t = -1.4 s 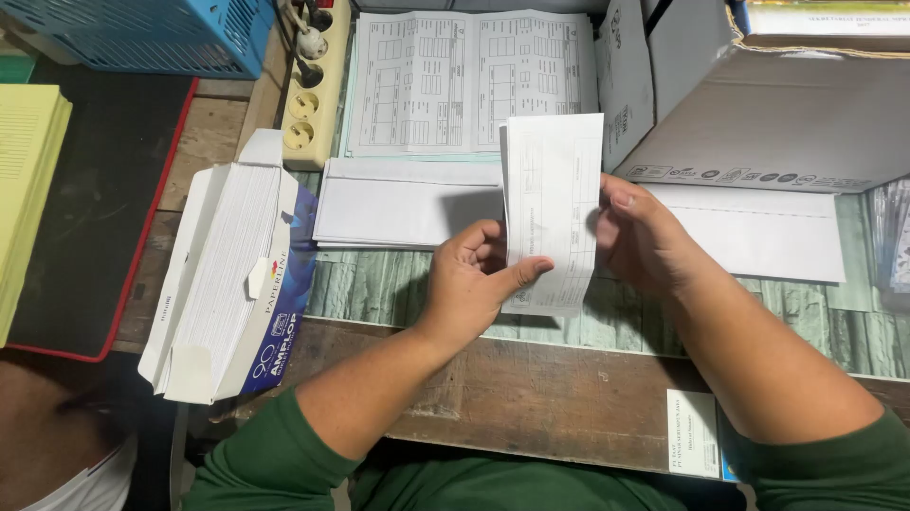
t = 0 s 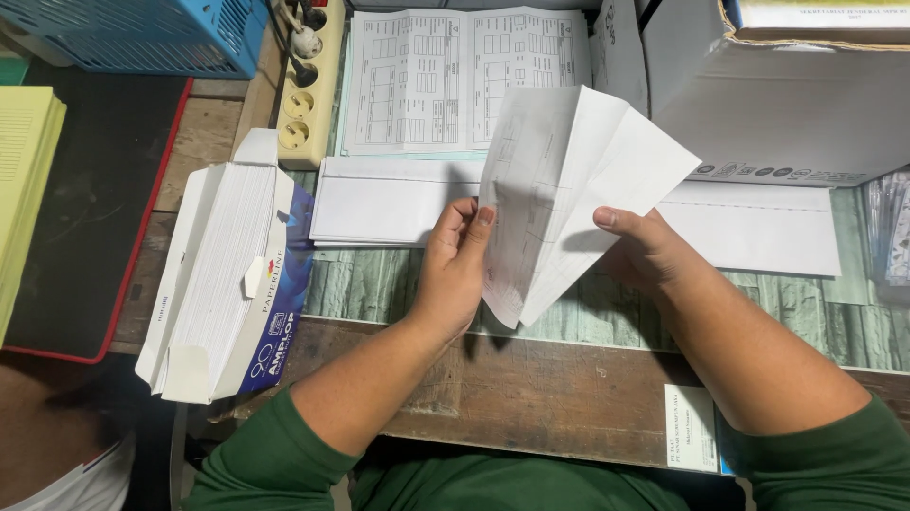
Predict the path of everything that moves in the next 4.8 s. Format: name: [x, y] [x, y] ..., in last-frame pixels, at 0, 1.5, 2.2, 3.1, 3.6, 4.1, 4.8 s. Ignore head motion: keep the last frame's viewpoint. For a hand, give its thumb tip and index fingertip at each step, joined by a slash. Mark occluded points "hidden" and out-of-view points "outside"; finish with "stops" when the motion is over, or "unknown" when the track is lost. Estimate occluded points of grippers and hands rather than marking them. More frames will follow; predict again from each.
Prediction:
white printed form sheet: [576, 199] [563, 362] stops
left hand: [486, 207]/[492, 216] [456, 357]/[441, 284] [559, 407]/[558, 349] [567, 418]/[566, 338] [545, 422]/[523, 315] [577, 426]/[522, 314] [552, 422]/[515, 315]
right hand: [595, 214]/[568, 169] [688, 380]/[705, 269] [583, 402]/[592, 361] [560, 399]/[579, 327] [560, 403]/[585, 324] [562, 406]/[591, 325] [613, 384]/[652, 300]

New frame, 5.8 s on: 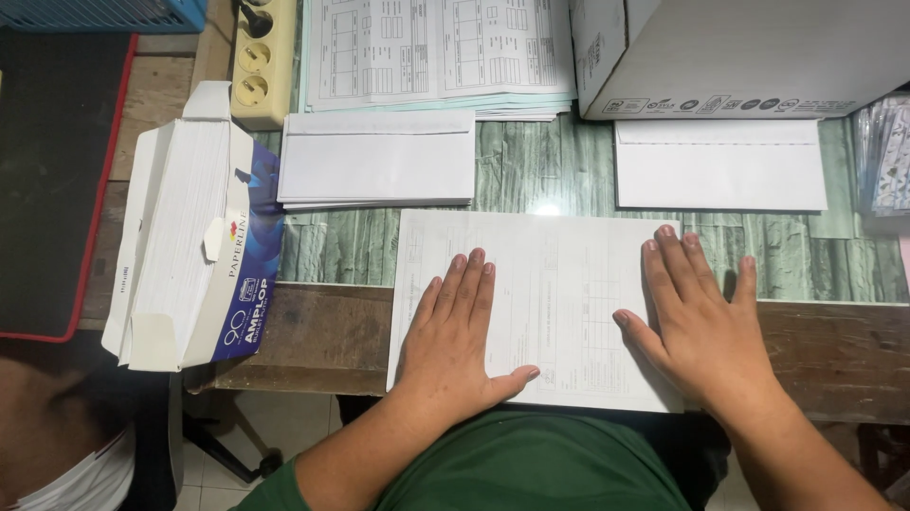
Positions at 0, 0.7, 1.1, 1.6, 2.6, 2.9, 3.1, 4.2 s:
white envelope: [719, 165] [719, 165] [719, 165] [719, 165] [719, 165] [719, 165] [719, 165] [668, 225]
left hand: [535, 369]/[488, 266] [526, 370]/[484, 269] [495, 319]/[440, 234] [502, 323]/[449, 233] [496, 325]/[444, 232] [595, 390]/[558, 271] [563, 368]/[514, 258] [508, 331]/[450, 231]
right hand: [619, 315]/[650, 240] [594, 326]/[614, 253] [593, 326]/[613, 255] [595, 328]/[614, 255] [576, 307]/[606, 231] [577, 305]/[607, 231] [578, 306]/[608, 232] [641, 294]/[653, 228]

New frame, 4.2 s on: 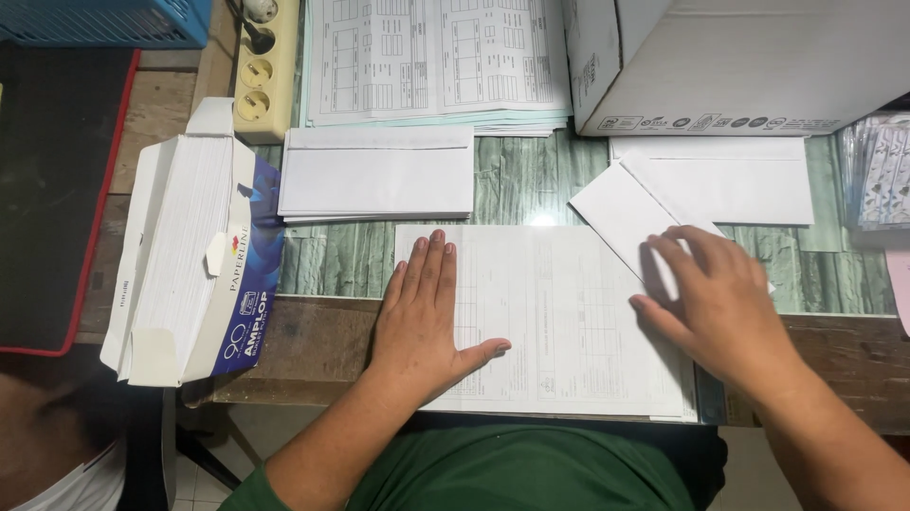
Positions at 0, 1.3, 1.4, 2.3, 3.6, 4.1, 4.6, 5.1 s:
white printed form sheet: [540, 319] [540, 319] [540, 319] [532, 331] [427, 39] [431, 38] [429, 37] [430, 23]
white envelope: [663, 238] [713, 178] stops
left hand: [507, 343]/[449, 245] [505, 338]/[450, 246] [501, 340]/[456, 249] [382, 363]/[403, 350] [336, 102]/[338, 80] [342, 115]/[352, 90] [378, 130]/[384, 99] [395, 138]/[397, 105]
right hand: [637, 306]/[648, 241] [746, 224]/[734, 210] [725, 251]/[719, 222] [714, 345]/[666, 324] [528, 114]/[530, 85] [523, 128]/[533, 97] [511, 147]/[503, 101] [670, 206]/[659, 157]

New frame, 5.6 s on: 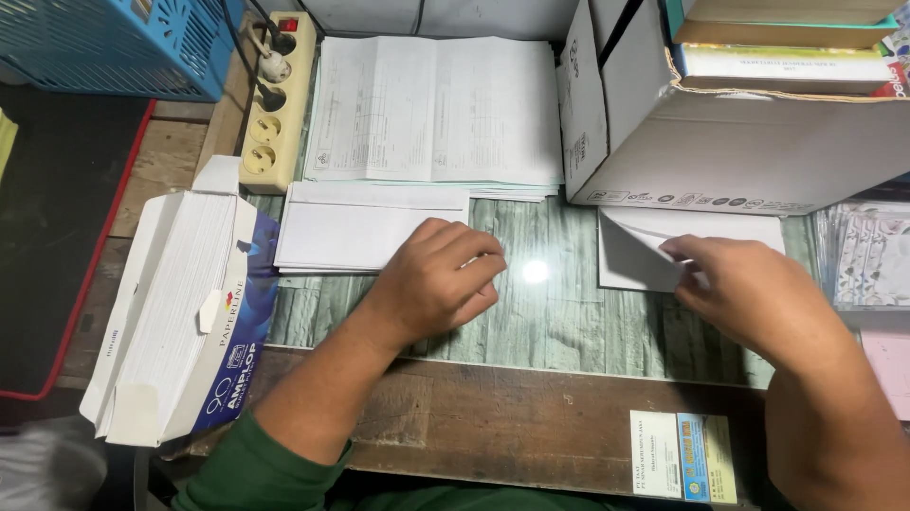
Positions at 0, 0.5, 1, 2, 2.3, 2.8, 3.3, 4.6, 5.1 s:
white envelope: [691, 247] [522, 299] [493, 263] [527, 234] [528, 237] [530, 235] [567, 237] [514, 239] [378, 227]
CV. Arafah Mina receipt sheet: hidden hidden hidden hidden hidden hidden [458, 223] [562, 318] [554, 281]
left hand: [488, 275]/[495, 268] [466, 237]/[528, 257] [479, 263]/[489, 218] [500, 258]/[473, 199] [503, 265]/[471, 235] [496, 256]/[473, 218] [444, 187]/[449, 202] [509, 316]/[485, 232] [377, 289]/[407, 221]
right hand: [687, 287]/[669, 255] [545, 338]/[549, 356] [575, 268]/[594, 206] [557, 266]/[571, 236] [557, 261]/[570, 233] [560, 260]/[576, 225] [607, 251]/[631, 219] [600, 276]/[580, 261] [602, 258]/[585, 237]

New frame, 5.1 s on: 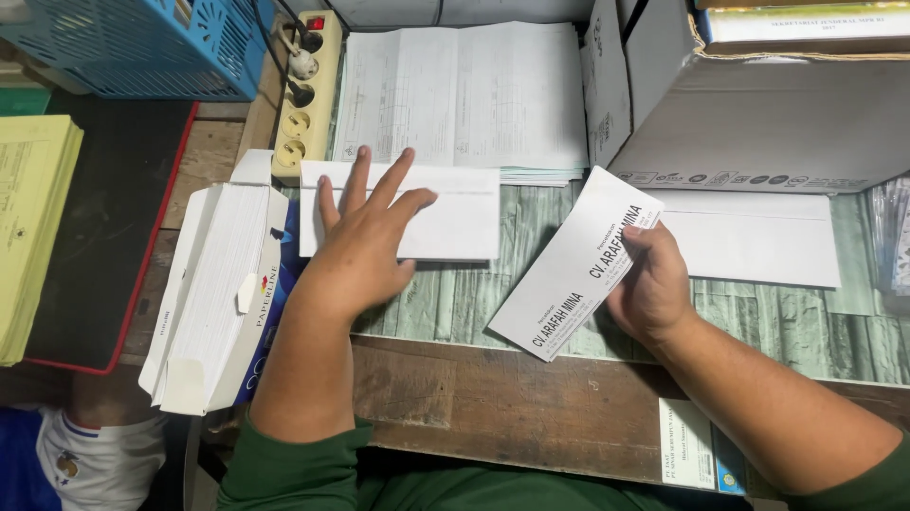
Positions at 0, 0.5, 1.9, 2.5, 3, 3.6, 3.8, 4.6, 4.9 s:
CV. Arafah Mina receipt sheet: [577, 264] [565, 256] [556, 209] [534, 201] [554, 294] [547, 382] [547, 375] [548, 369] [552, 367]
left hand: [401, 272]/[429, 205] [427, 266]/[423, 212] [440, 181]/[435, 178] [419, 166]/[414, 168] [420, 284]/[401, 193] [529, 404]/[545, 349] [554, 418]/[552, 348] [546, 422]/[523, 333] [510, 417]/[460, 321]
right hand: [626, 239]/[609, 218] [590, 240]/[590, 212] [600, 241]/[597, 210] [654, 214]/[591, 200] [684, 305]/[675, 248] [613, 397]/[641, 321] [549, 425]/[562, 344] [554, 420]/[581, 337] [605, 424]/[653, 341]

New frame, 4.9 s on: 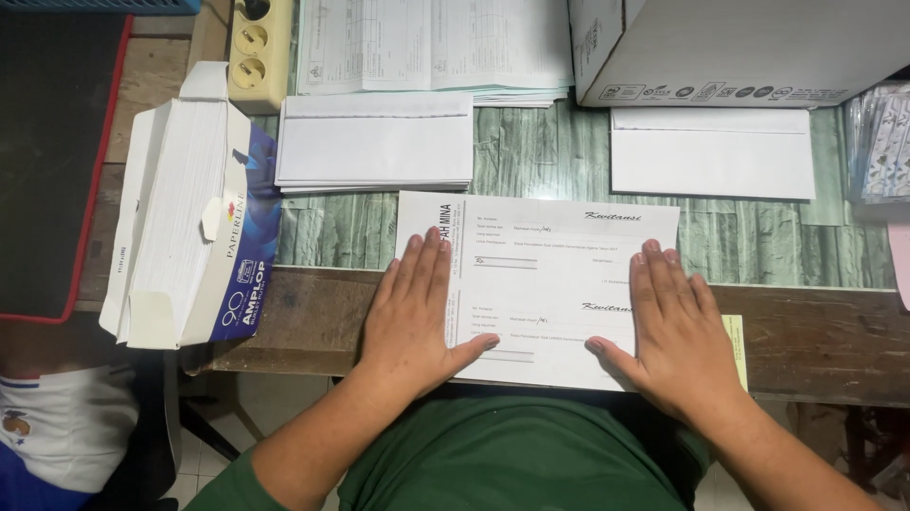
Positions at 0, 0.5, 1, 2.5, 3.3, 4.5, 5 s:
left hand: [497, 340]/[444, 249] [522, 355]/[509, 237] [520, 339]/[504, 227] [506, 348]/[417, 245] [519, 381]/[462, 255] [412, 281]/[413, 279] [387, 296]/[383, 310]
right hand: [589, 343]/[636, 261] [589, 322]/[598, 223] [547, 317]/[567, 225] [598, 334]/[649, 249] [578, 382]/[607, 280] [700, 305]/[697, 296] [771, 313]/[743, 300]

